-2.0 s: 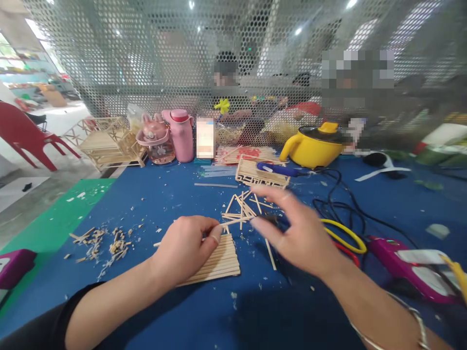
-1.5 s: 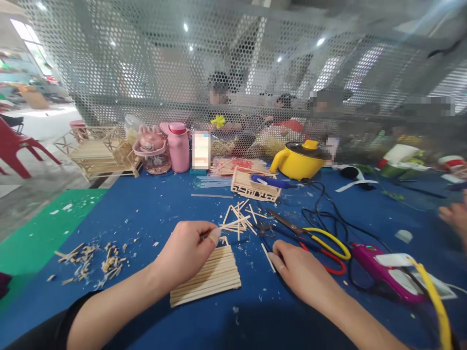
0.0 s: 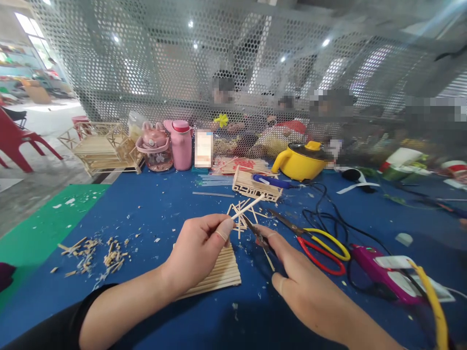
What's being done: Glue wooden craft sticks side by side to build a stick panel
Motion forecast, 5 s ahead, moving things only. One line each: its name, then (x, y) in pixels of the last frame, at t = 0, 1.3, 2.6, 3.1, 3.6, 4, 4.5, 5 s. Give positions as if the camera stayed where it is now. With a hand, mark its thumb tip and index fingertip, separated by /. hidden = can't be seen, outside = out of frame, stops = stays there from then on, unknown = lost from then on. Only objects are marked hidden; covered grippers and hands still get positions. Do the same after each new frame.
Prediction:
short wooden stick: (246, 208) hidden (205, 240) (198, 245) (201, 246) stops
blue-handled cutting pliers: (260, 242) (257, 252) (249, 227) stops
left hand: (232, 220)/(227, 244) (244, 238)/(235, 264) (162, 235)/(167, 232) (171, 251)/(178, 253) (175, 250)/(179, 253) (174, 249)/(179, 253) (173, 256)/(175, 253) (175, 253)/(175, 245)
right hand: (277, 273)/(252, 227) (273, 306)/(259, 288) (233, 237)/(225, 239) (227, 238)/(218, 239) (233, 241)/(219, 238) (237, 245)/(221, 236) (239, 246)/(222, 236) (235, 243)/(222, 239)

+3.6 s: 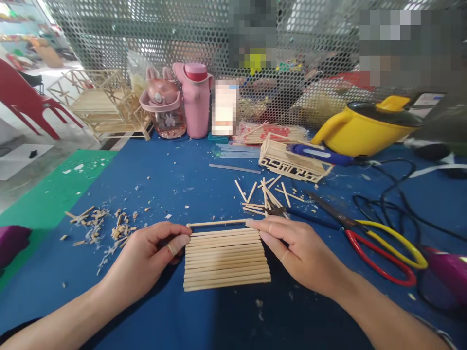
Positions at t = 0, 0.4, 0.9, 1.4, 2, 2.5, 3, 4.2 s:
left hand: (189, 235)/(194, 235) (188, 234)/(194, 237) (186, 241)/(189, 236) (188, 239)/(189, 228) (261, 284)/(243, 233) (259, 283)/(242, 232) (250, 292)/(244, 242) (245, 278)/(244, 239)
right hand: (265, 231)/(244, 225) (270, 237)/(247, 223) (272, 237)/(247, 223) (268, 235)/(248, 226) (290, 220)/(273, 217) (271, 234)/(254, 231) (286, 211)/(274, 206) (274, 239)/(259, 239)

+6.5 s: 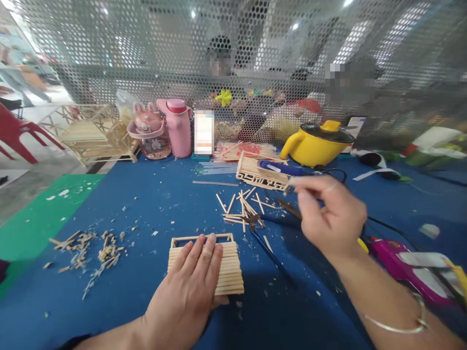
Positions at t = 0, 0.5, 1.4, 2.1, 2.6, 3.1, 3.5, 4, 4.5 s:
short wooden stick: hidden hidden (217, 238) (165, 221) (173, 291) (172, 288) (162, 292) (153, 295) hidden
blue hot glue gun: (282, 168) (275, 165) (286, 203) (273, 226) (266, 220) (270, 221) (241, 207) (196, 222) (198, 220)
left hand: (219, 290)/(222, 247) (221, 291)/(222, 246) (202, 241)/(210, 244) (157, 242)/(161, 236) (173, 295)/(184, 287) (172, 293)/(185, 283) (169, 295)/(186, 293) (173, 290)/(181, 298) (176, 293)/(182, 299)
right hand: (301, 190)/(290, 180) (269, 172)/(269, 164) (292, 210)/(311, 235) (279, 230)/(269, 226) (267, 224)/(269, 231) (270, 224)/(275, 227) (238, 208)/(228, 211) (195, 221)/(197, 231) (198, 218)/(200, 228)

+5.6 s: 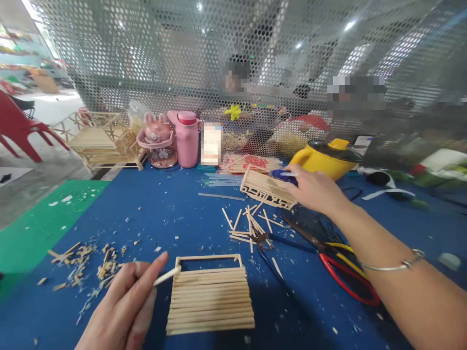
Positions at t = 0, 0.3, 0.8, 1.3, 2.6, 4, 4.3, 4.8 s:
short wooden stick: hidden (213, 268) (221, 266) (214, 269) (204, 267) (208, 267) (220, 274) (220, 274)
right hand: (286, 182)/(283, 173) (291, 186)/(281, 171) (296, 241)/(284, 215) (280, 257)/(260, 240) (241, 292)/(229, 257) (246, 272)/(236, 265) (253, 266)/(240, 248) (251, 272)/(235, 270)

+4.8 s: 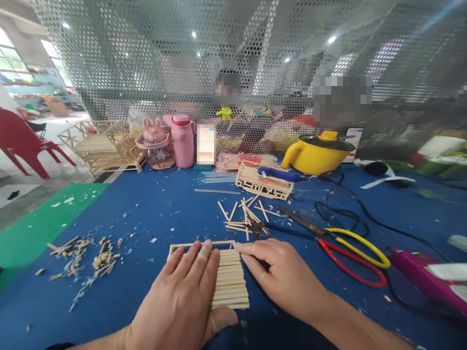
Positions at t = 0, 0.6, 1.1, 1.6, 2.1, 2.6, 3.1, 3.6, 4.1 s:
left hand: (240, 318)/(220, 254) (237, 311)/(218, 252) (226, 313)/(213, 253) (223, 311)/(210, 253) (222, 311)/(214, 255) (226, 318)/(218, 251) (226, 175)/(225, 168) unknown
right hand: (245, 252)/(229, 251) (247, 256)/(230, 251) (235, 263)/(224, 250) (237, 262)/(229, 247) (260, 238)/(250, 220) (250, 244)/(255, 250) (250, 250)/(268, 266) (254, 270)/(267, 274) (248, 275)/(259, 279)

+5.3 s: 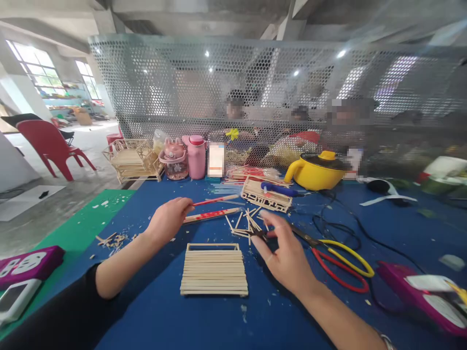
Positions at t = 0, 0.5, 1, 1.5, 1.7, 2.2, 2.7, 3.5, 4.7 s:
clear and red chopstick wrapper: (212, 201) (169, 232) (211, 184) (96, 186) (101, 204) stops
pair of wooden chopsticks: (208, 201) (176, 234) (218, 240) (221, 281) (230, 244) (223, 245) (222, 245) (219, 245) (224, 245)
left hand: (193, 210)/(193, 209) (224, 240)/(225, 243) (222, 202)/(227, 209) (130, 177)/(128, 177) (168, 201)/(170, 195) (190, 237)/(195, 239) (186, 239)/(190, 241) (185, 240)/(187, 236) (192, 241)/(185, 240)
right hand: (255, 234)/(254, 219) (232, 235)/(233, 248) (210, 273)/(206, 296) (239, 318)/(236, 345) (250, 266)/(256, 288) (245, 241)/(252, 254) (243, 246)/(246, 252) (244, 244)/(241, 245) (252, 249)/(241, 243)

